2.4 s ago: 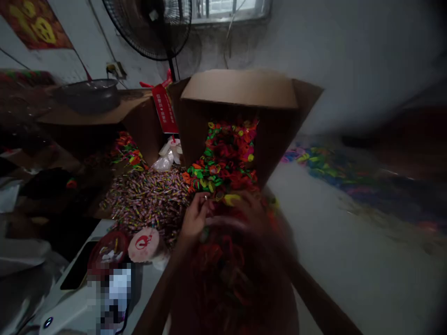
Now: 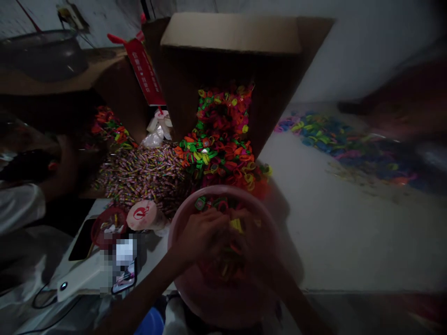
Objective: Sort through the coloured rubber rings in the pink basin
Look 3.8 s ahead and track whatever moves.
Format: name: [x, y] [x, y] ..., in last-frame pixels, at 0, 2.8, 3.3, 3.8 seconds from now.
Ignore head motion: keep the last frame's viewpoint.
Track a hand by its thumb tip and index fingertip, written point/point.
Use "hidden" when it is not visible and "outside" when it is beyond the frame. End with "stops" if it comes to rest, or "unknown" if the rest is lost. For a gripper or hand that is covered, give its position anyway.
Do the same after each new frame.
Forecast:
left hand: [229, 229]/[225, 235] [217, 192]/[220, 192] [222, 193]/[225, 191] [222, 200]/[226, 194]

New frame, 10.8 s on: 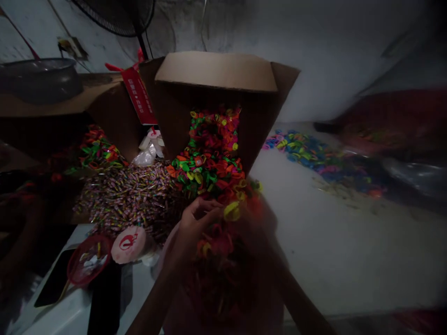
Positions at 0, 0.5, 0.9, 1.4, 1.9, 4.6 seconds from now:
yellow ring: [233, 211] [235, 218] [237, 224] [241, 234] [231, 232] hidden
left hand: [219, 207]/[211, 209] [231, 222]/[221, 224] [227, 229]/[235, 222] [228, 241]/[230, 237] [227, 238]/[223, 242] [231, 241]/[233, 245]

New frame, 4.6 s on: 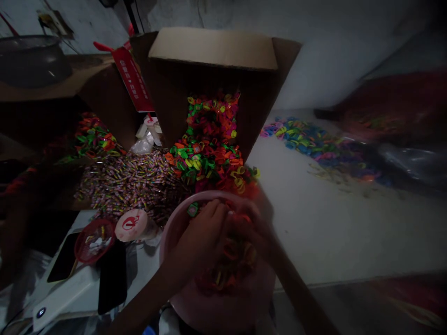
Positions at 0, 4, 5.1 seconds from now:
yellow ring: hidden [238, 219] [216, 214]
left hand: [229, 217]/[230, 222] [221, 223]/[225, 225] [196, 198]/[199, 196]
right hand: [237, 216]/[234, 215] [232, 222]/[228, 215] [237, 199]/[234, 190]

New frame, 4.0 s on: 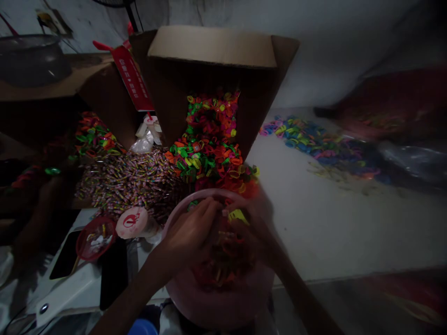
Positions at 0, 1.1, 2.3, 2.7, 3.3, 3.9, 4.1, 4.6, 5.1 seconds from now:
yellow ring: [237, 216] [216, 212] hidden hidden hidden hidden hidden hidden hidden
left hand: [220, 219]/[224, 221] [195, 196]/[199, 194] [224, 208]/[226, 207] [228, 217]/[231, 215] [224, 215]/[226, 214] [221, 211]/[221, 211] [222, 212]/[222, 214] [229, 218]/[222, 213] [223, 216]/[217, 213]
right hand: [231, 218]/[227, 212] [236, 197]/[233, 188] [232, 201]/[225, 198] unknown

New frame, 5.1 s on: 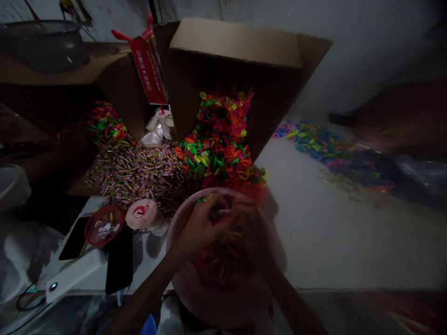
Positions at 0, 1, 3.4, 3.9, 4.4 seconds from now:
pink ring: hidden hidden [238, 200] [237, 206] [235, 213]
left hand: [235, 217]/[229, 213] [231, 220]/[226, 217] [219, 198]/[219, 198] [224, 203]/[225, 202] [228, 209]/[229, 209]
right hand: [241, 215]/[231, 213] [236, 217]/[227, 220] [231, 198]/[227, 189] unknown

